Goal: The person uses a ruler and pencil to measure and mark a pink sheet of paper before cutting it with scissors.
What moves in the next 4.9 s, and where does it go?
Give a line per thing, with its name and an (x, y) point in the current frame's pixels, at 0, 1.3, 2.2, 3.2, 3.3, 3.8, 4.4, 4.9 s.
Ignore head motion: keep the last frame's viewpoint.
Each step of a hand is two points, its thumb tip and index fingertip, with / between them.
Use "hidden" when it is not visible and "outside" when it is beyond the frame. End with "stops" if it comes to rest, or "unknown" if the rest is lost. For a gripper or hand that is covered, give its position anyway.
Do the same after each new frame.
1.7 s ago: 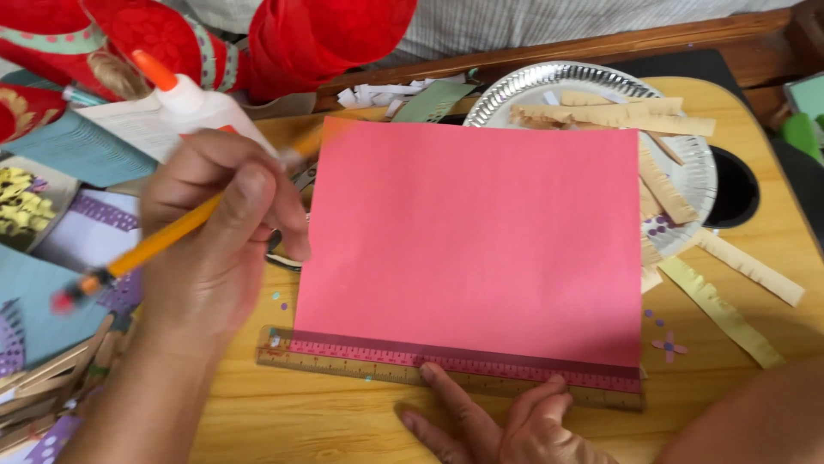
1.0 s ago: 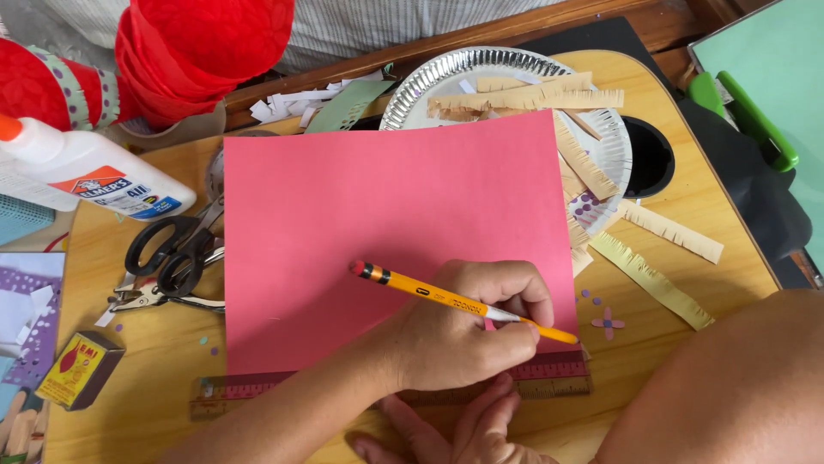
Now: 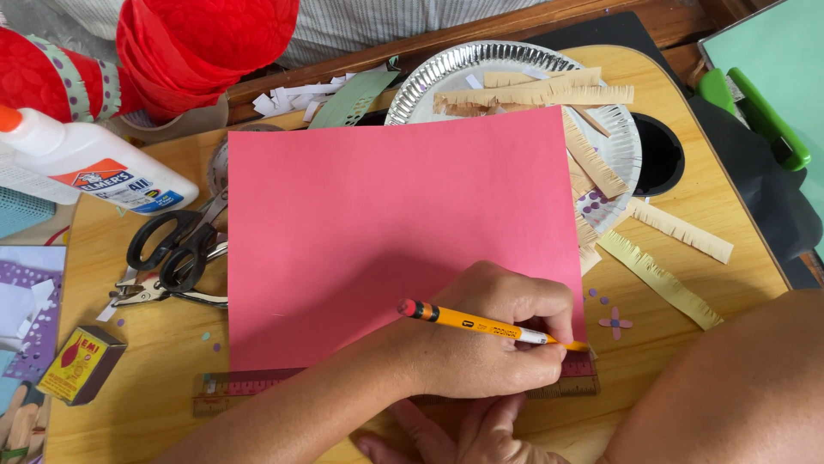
pink sheet of paper: (404, 242) (404, 242) (404, 242) (432, 259) (437, 259) (491, 122) (498, 196) (538, 130)
yellow pencil: (492, 327) (177, 389) (25, 409) (294, 368) (297, 373) (251, 390) (190, 412) (190, 412)
transparent ruler: hidden (404, 384) (397, 383) (294, 415) (289, 413) (279, 385) (270, 377) (270, 377)
black-handled scissors: (194, 235) (194, 235) (194, 235) (194, 235) (194, 235) (194, 235) (208, 219) (195, 212)
left hand: (554, 356)/(553, 357) (275, 384)/(268, 395) (169, 390)/(149, 414) (294, 409)/(279, 377) (293, 405)/(285, 373) (284, 395)/(269, 372) (182, 257)/(204, 222) (150, 268)/(166, 196)

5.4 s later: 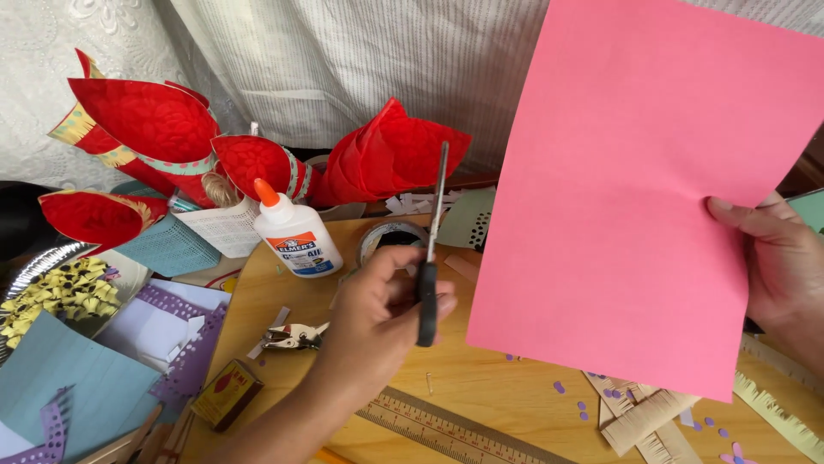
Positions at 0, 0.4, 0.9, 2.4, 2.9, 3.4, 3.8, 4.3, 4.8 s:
pink sheet of paper: (644, 196) (636, 195) (630, 176) stops
black-handled scissors: (430, 255) (455, 237) (402, 245) (434, 315) (436, 316) (436, 315) (436, 312) stops
left hand: (452, 303)/(433, 262) (469, 277)/(454, 245) (429, 288)/(411, 252) (412, 391)/(438, 331) (414, 394)/(440, 326) (410, 388)/(439, 334) (411, 383)/(445, 322) (415, 381)/(446, 317) (419, 376)/(440, 313)
right hand: (713, 209)/(713, 173) (693, 251)/(676, 226) (684, 239)/(678, 227) (698, 230)/(693, 196) (696, 232)/(685, 195) (696, 233)/(690, 193) (694, 233)/(694, 188) (693, 234)/(696, 191) (693, 236)/(695, 183)

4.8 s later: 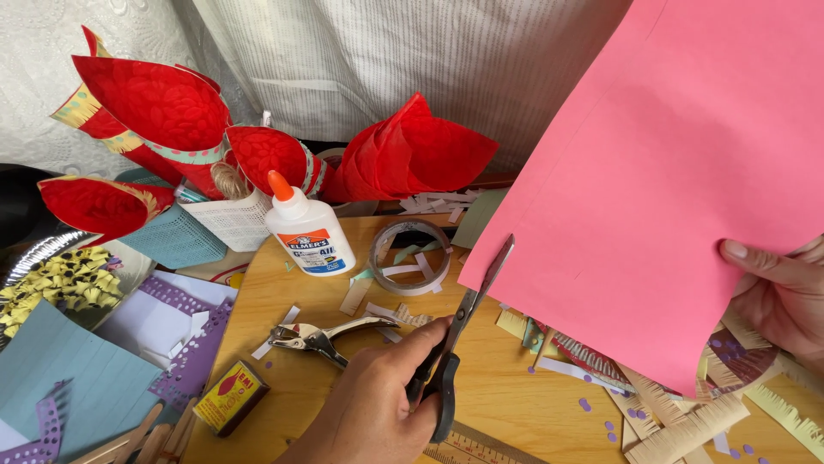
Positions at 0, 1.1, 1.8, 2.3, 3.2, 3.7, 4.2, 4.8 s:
pink sheet of paper: (659, 178) (647, 186) (646, 187) (647, 188) (648, 187) (639, 204) (627, 228) (634, 218)
left hand: (436, 387)/(459, 321) (439, 396)/(473, 327) (439, 389)/(470, 325) (438, 389)/(470, 328) (439, 401)/(470, 308) (436, 397)/(468, 319) (438, 394)/(474, 323) (438, 392)/(476, 334)
right hand: (729, 249)/(733, 192) (719, 259)/(726, 196) (719, 258)/(723, 195) (720, 256)/(729, 197) (713, 269)/(743, 280) (710, 294)/(705, 275) (710, 309)/(710, 287) (707, 306)/(713, 292)

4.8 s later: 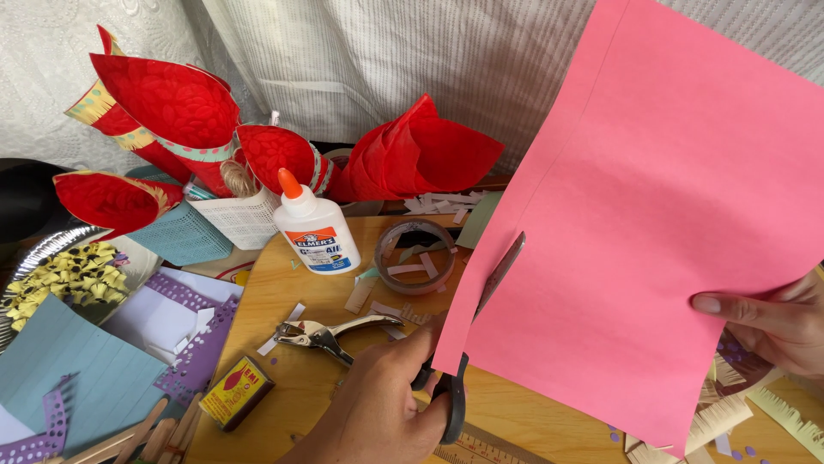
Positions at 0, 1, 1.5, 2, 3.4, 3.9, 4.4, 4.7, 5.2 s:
pink sheet of paper: (637, 222) (638, 224) (634, 233) (625, 249) hidden hidden (625, 298) (629, 305) (615, 270)
black-handled scissors: (475, 314) (477, 314) (479, 315) (479, 313) (482, 316) (480, 315) (456, 330) (451, 325) (457, 312)
left hand: (442, 390)/(480, 333) (440, 389)/(481, 328) (442, 399)/(489, 338) (446, 383)/(487, 343) (447, 387)/(485, 374) (429, 422)/(491, 373) (446, 423)/(481, 371) (444, 421)/(468, 378) (429, 377)/(434, 364)
right hand: (709, 310)/(715, 296) (708, 309)/(753, 317) (707, 316)/(702, 293) (700, 329)/(691, 306) unknown

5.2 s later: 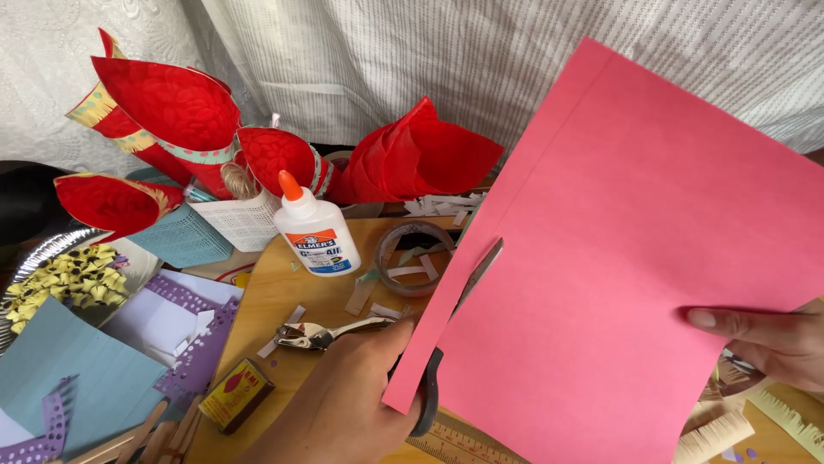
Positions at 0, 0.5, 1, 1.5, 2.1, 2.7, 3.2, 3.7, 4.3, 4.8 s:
pink sheet of paper: (612, 271) (613, 274) (616, 278) (619, 278) (617, 278) (617, 278) (621, 277) (608, 305) (599, 313) (599, 312)
black-handled scissors: (453, 313) (462, 312) (468, 312) (473, 313) stops
left hand: (424, 378)/(430, 366) (441, 398)/(469, 344) (478, 419)/(487, 321) (474, 426)/(492, 311) (480, 413)/(496, 330) (483, 417)/(493, 322) (490, 445)/(492, 313) (427, 393)/(472, 311) (472, 409)/(487, 304) (459, 405)/(486, 298)
right hand: (691, 316)/(668, 266) (702, 330)/(683, 316) (694, 327)/(680, 298) (696, 329)/(679, 325) (698, 330)/(678, 318) (692, 328)/(678, 318) (692, 325)/(677, 323) (679, 338)/(667, 293) (676, 352)/(694, 338) (674, 351)/(678, 319)

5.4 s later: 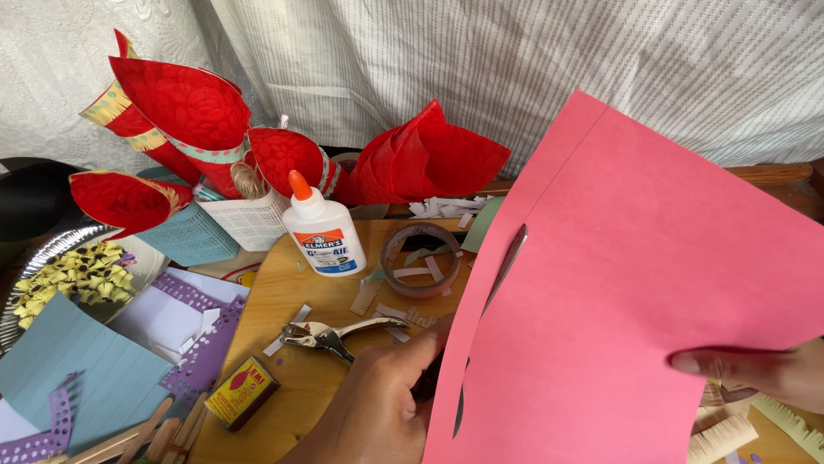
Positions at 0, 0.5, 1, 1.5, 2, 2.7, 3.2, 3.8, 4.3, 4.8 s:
pink sheet of paper: (603, 320) (602, 351) (600, 383) (603, 399) (603, 403) (607, 404) (594, 418) (595, 420) (594, 425) (600, 431)
black-handled scissors: (483, 313) (493, 330) (496, 346) (503, 357) (504, 359) (506, 360) (517, 359) (519, 356) (530, 353) (533, 356)
left hand: (472, 399)/(503, 320) (479, 420)/(510, 374) (468, 418)/(515, 369) (463, 433)/(508, 372) (461, 430)/(505, 382) (473, 436)/(522, 368) (476, 431)/(514, 383) (482, 433)/(517, 373) (481, 429)/(527, 383) (486, 428)/(526, 371)
right hand: (677, 358)/(671, 327) (823, 133)/(712, 138) (590, 300)/(580, 313) (591, 318)/(584, 333) (592, 320)/(584, 338) (592, 319)/(581, 333) (576, 341)/(537, 342) (574, 340)/(555, 354) (573, 350)/(556, 366) (570, 359)/(552, 376)

